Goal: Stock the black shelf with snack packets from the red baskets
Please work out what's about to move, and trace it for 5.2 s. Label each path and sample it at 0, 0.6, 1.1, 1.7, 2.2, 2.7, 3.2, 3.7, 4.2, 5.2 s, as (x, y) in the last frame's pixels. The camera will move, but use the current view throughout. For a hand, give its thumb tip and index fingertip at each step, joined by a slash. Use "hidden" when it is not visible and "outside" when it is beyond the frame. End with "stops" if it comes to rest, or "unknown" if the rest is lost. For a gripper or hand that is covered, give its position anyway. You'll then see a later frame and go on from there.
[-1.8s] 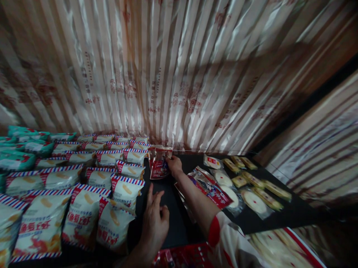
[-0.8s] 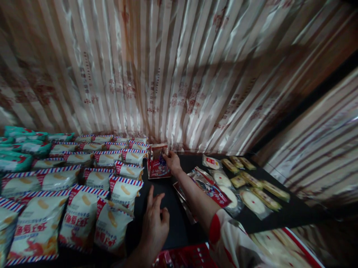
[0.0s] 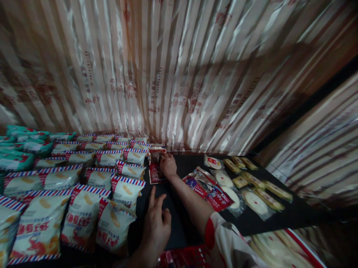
red snack packet: (158, 167) (156, 168) (157, 169) (159, 170) (158, 170) (159, 172) (160, 172) (162, 175) (165, 191) (165, 191)
red snack packet: (199, 188) (199, 188) (199, 188) (199, 188) (199, 188) (199, 188) (199, 188) (199, 188) (202, 209) outside
red snack packet: (217, 195) (217, 195) (217, 195) (217, 195) (217, 195) (217, 195) (217, 195) (217, 195) (234, 210) outside
left hand: (163, 210)/(166, 196) (163, 211)/(167, 197) (164, 211)/(167, 196) (163, 212)/(167, 198) (163, 214)/(167, 200) (163, 213)/(167, 199) (163, 214)/(167, 200) (163, 212)/(168, 201) (171, 228)/(180, 218) outside/(203, 266)
right hand: (164, 160)/(162, 153) (161, 161)/(159, 153) (151, 165)/(152, 155) (150, 166)/(151, 156) (150, 164)/(151, 154) (151, 165)/(152, 156) (151, 166)/(152, 156) (158, 166)/(157, 158) (195, 199)/(190, 190) (215, 258)/(199, 223)

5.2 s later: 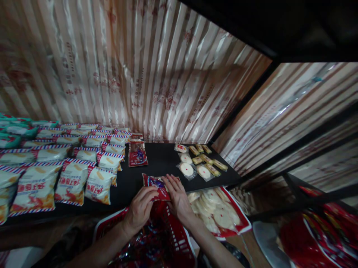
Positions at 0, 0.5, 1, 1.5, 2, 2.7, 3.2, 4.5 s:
red snack packet: (158, 187) (163, 182) (163, 171) (153, 174) (140, 173) (138, 175) (142, 169) (138, 164)
red snack packet: (163, 193) (156, 189) (172, 186) (172, 186) (170, 190) hidden hidden hidden
left hand: (148, 199)/(158, 195) (144, 193)/(143, 176) (156, 203)/(157, 183) (150, 196)/(148, 178) (135, 179)/(136, 178) (130, 179)/(132, 179) (137, 179)/(137, 176) (139, 189)/(143, 177)

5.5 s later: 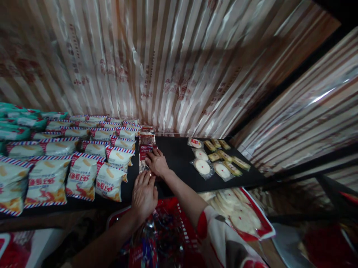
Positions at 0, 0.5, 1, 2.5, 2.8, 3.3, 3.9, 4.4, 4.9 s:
red snack packet: hidden hidden (145, 251) (160, 217) (167, 202) (151, 173) (148, 174) (153, 161) (155, 159)
left hand: (154, 187)/(156, 176) (161, 237)/(169, 231) unknown
right hand: (147, 158)/(147, 153) (173, 223)/(167, 219) outside (188, 261)/(177, 237) (180, 221)/(178, 210) (163, 178)/(161, 169) (159, 176)/(158, 169) (167, 161)/(165, 156) (167, 160)/(164, 154)

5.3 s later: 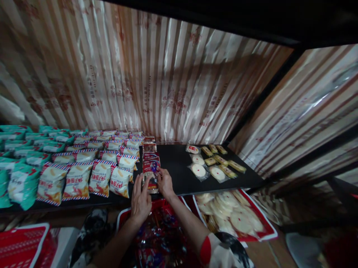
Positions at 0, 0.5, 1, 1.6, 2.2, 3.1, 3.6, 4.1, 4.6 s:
red snack packet: (151, 176) (151, 176) (152, 174) (152, 174) (156, 185) (156, 188) stops
red snack packet: hidden hidden hidden hidden hidden hidden (160, 235) (163, 221) (163, 219)
left hand: (144, 194)/(149, 177) (146, 197)/(152, 186) (145, 198)/(151, 186) (149, 195)/(150, 185) (148, 209)/(152, 200) (137, 241)/(144, 239) (154, 244)/(159, 242) (147, 225)/(144, 208) (163, 226)/(158, 219)
right hand: (160, 174)/(156, 168) (159, 176)/(158, 172) (146, 173)/(149, 165) (145, 175)/(148, 165) (159, 179)/(158, 172) (160, 237)/(154, 224) (152, 257)/(150, 255) (170, 223)/(168, 224) (172, 220)/(167, 215)

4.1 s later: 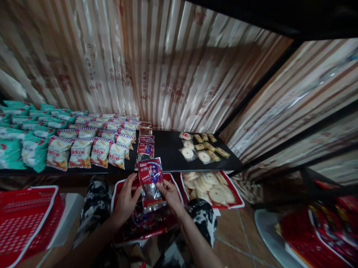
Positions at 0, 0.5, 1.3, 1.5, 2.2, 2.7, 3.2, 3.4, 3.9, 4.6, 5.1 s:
red snack packet: (152, 184) (152, 182) (155, 166) (157, 159) (148, 140) (146, 149) stops
left hand: (139, 185)/(137, 175) (151, 186)/(148, 183) (152, 170)/(149, 167) (154, 168)/(150, 164) (144, 152)/(141, 144) (140, 160)/(141, 154) (141, 161)/(142, 155) stops
right hand: (157, 184)/(156, 187) (158, 182)/(156, 181) (159, 174)/(158, 169) (161, 166)/(160, 163) (153, 146)/(157, 141) (154, 155)/(152, 150) (153, 155)/(152, 153) (153, 155)/(152, 151) (148, 155)/(148, 150) (143, 156)/(142, 149) (142, 155)/(143, 149)

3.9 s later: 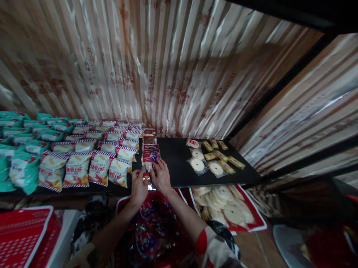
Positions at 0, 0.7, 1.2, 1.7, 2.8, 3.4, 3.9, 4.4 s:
red snack packet: hidden hidden hidden hidden (171, 213) (173, 193) (168, 175) (158, 146)
left hand: (143, 179)/(145, 171) (143, 181)/(145, 172) (143, 180)/(144, 172) (146, 211)/(154, 206) (166, 224)/(164, 211) (166, 205)/(164, 201) (162, 183)/(161, 182) unknown
right hand: (152, 170)/(152, 163) (146, 171)/(146, 162) (146, 171)/(146, 162) (170, 187)/(168, 183) (183, 201)/(177, 203) (177, 199)/(176, 190) (171, 183)/(178, 172) (158, 151)/(165, 143)

